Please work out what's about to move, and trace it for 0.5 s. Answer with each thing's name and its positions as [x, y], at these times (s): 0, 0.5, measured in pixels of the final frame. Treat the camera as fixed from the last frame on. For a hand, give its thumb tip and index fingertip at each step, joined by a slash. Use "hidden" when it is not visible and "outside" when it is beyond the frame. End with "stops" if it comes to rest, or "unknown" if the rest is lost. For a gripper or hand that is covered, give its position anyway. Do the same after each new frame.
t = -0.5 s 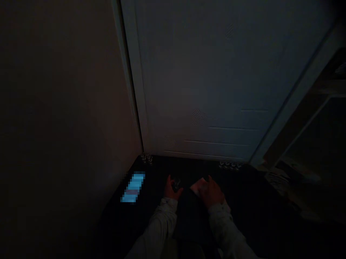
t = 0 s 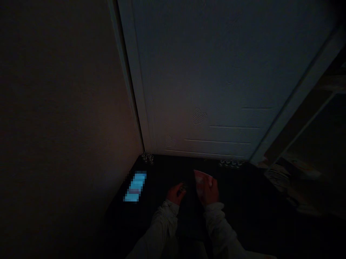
pink and white checked cloth: [202, 182] [189, 191]
right hand: [204, 179]/[203, 180] [191, 187]/[188, 187]

